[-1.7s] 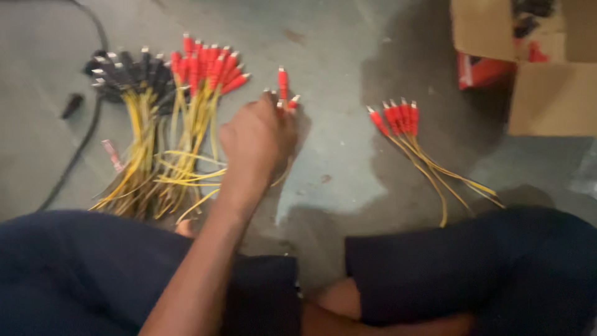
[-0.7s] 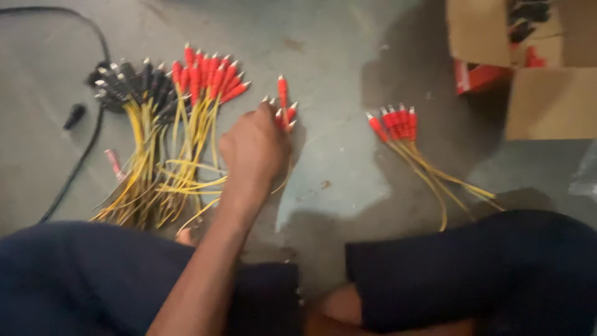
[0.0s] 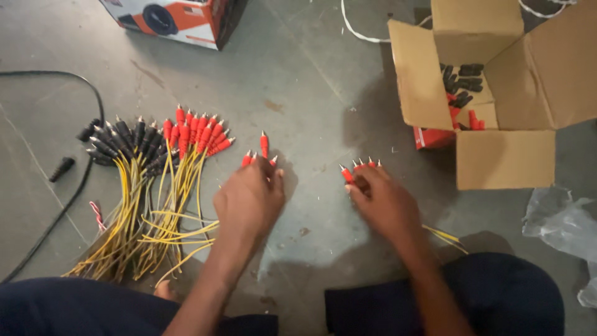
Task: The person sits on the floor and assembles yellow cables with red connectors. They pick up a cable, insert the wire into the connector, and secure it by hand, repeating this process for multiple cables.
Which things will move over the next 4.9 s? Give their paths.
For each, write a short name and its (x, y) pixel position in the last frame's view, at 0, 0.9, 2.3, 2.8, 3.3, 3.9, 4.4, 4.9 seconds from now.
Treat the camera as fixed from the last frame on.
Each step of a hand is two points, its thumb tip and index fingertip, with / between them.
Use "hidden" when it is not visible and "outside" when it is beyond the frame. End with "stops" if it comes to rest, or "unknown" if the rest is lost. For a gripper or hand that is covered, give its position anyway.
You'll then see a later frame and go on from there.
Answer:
yellow cable with red connector: (348, 175) (329, 189) (316, 187) (322, 188) (324, 192) (319, 185) (311, 182) (323, 187)
left hand: (279, 174)/(269, 175) (324, 198)/(329, 172) (333, 188)/(327, 203) (330, 185)/(317, 198) (320, 180)/(307, 211) (325, 193)/(316, 191) (317, 189)/(312, 175) (316, 190)/(317, 186)
right hand: (352, 189)/(359, 181) (339, 180)/(338, 197) (339, 179)/(334, 197) (338, 185)/(330, 192) (335, 182)/(334, 196) (344, 181)/(338, 175) (340, 183)/(334, 174) (337, 184)/(341, 197)

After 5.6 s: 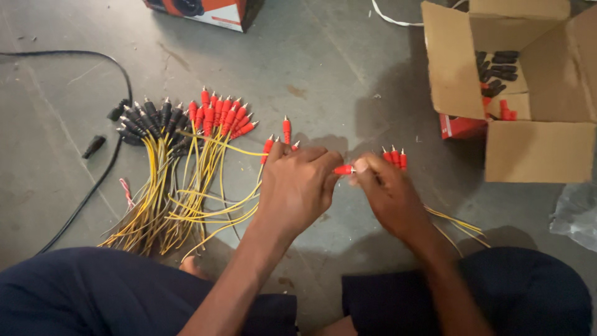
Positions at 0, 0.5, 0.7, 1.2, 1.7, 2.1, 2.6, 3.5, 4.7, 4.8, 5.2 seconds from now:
yellow cable with red connector: (342, 170) (340, 170) (343, 174) (344, 174) (345, 172) (290, 136) (293, 129) stops
yellow cable with red connector: (378, 158) (378, 158) (378, 158) (378, 158) (378, 158) (378, 158) (375, 162) (368, 169) (356, 164) stops
left hand: (330, 175)/(336, 164) (336, 176)/(335, 167) (330, 174)/(338, 165) (331, 178)/(342, 163) (343, 183)/(338, 168) (296, 145)/(286, 139) (315, 158)/(305, 157) (351, 169)/(351, 166) (338, 146)/(320, 179) (337, 141)/(317, 179) (334, 152)/(320, 171)
right hand: (361, 165)/(360, 183) (356, 172)/(362, 185) (352, 163)/(361, 193) (354, 162)/(355, 190) (357, 154)/(366, 182) (404, 156)/(404, 161) (370, 173)/(381, 164) (373, 159)/(371, 191) (350, 176)/(357, 164) stops

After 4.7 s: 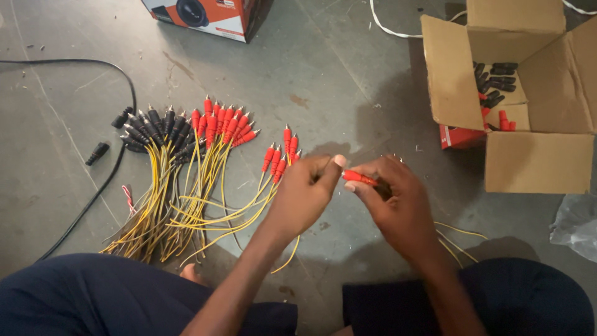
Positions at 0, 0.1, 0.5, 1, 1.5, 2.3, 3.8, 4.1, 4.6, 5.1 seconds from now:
yellow cable with red connector: (358, 177) (356, 178) (357, 179) (357, 180) (364, 175) (364, 173) (354, 160) (354, 161) (359, 170) (351, 167)
left hand: (340, 157)/(322, 189) (339, 152)/(320, 190) (336, 163)/(322, 181) (338, 162)/(326, 178) (341, 161)/(333, 172) (334, 156)/(339, 152) (340, 153)/(346, 148) (340, 153)/(346, 149) (325, 145)/(326, 143) (335, 154)/(337, 154)
right hand: (351, 186)/(358, 175) (346, 188)/(355, 175) (347, 186)/(357, 178) (346, 187)/(355, 180) (352, 183)/(358, 174) (359, 180)/(359, 175) (360, 173)/(355, 180) (361, 173)/(355, 180) (353, 189)/(345, 164) (355, 183)/(349, 167)

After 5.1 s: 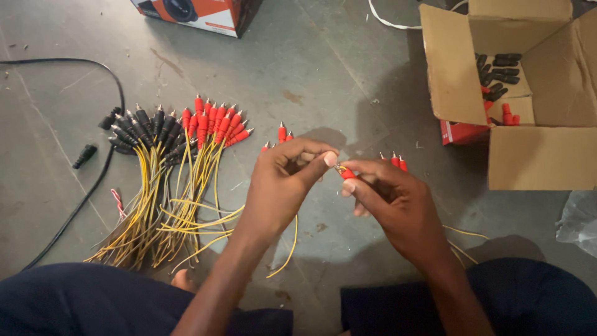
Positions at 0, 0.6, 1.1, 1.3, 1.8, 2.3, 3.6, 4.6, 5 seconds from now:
yellow cable with red connector: (349, 175) (347, 175) (351, 178) (347, 170) (350, 174) (353, 175) (337, 182) (300, 166) (286, 160)
yellow cable with red connector: (383, 166) (383, 166) (383, 166) (383, 166) (383, 166) (383, 166) (383, 166) (368, 175) (354, 184)
left hand: (331, 157)/(334, 157) (332, 163)/(336, 164) (336, 164)/(345, 155) (335, 160)/(345, 156) (337, 163)/(347, 156) (340, 165)/(347, 157) (333, 153)/(331, 169) (320, 167)/(315, 154) (342, 183)/(344, 176)
right hand: (354, 187)/(347, 169) (354, 184)/(351, 174) (345, 185)/(354, 164) (358, 175)/(352, 182) (359, 167)/(345, 190) (363, 169)/(352, 190) (351, 177)/(331, 218) (367, 185)/(375, 178) (368, 178)/(360, 200)

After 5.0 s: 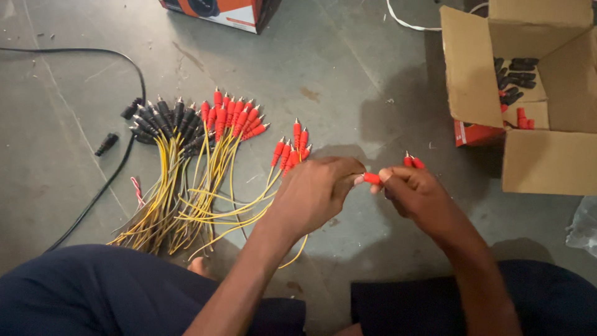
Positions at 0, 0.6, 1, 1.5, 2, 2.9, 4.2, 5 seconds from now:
yellow cable with red connector: (372, 178) (370, 170) (374, 167) (375, 166) (374, 165) (386, 177) (370, 162) (379, 166)
left hand: (359, 177)/(360, 171) (356, 157)/(348, 187) (358, 156)/(348, 171) (353, 150)/(341, 175) (331, 133)/(319, 173) (350, 142)/(350, 150) (355, 155)/(364, 148) (357, 157)/(364, 150)
right hand: (383, 174)/(374, 195) (373, 176)/(372, 165) (376, 172)/(376, 167) (373, 176)/(376, 165) (374, 174)/(380, 164) (369, 175)/(370, 172) (377, 172)/(374, 161) (375, 174)/(376, 176)

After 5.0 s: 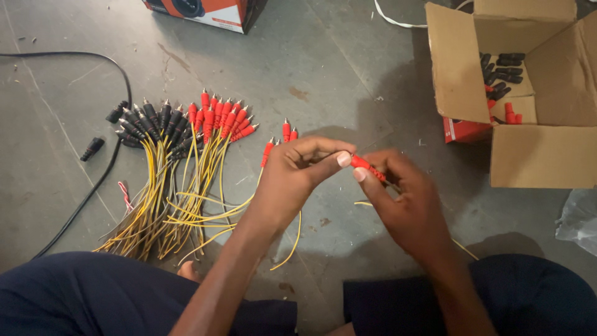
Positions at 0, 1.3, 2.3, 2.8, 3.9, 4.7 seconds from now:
yellow cable with red connector: (366, 166) (354, 166) (316, 157) (309, 146) stops
yellow cable with red connector: (397, 162) (397, 162) (397, 162) (399, 162) (359, 181) (355, 170)
left hand: (345, 158)/(353, 150) (343, 160)/(351, 154) (306, 135)/(307, 141) (306, 143)/(302, 139) (344, 180)/(346, 179) (338, 156)/(330, 181)
right hand: (363, 174)/(366, 176) (354, 174)/(360, 190) (334, 192)/(326, 203) (382, 178)/(393, 177) (370, 171)/(364, 202) (352, 179)/(358, 168)

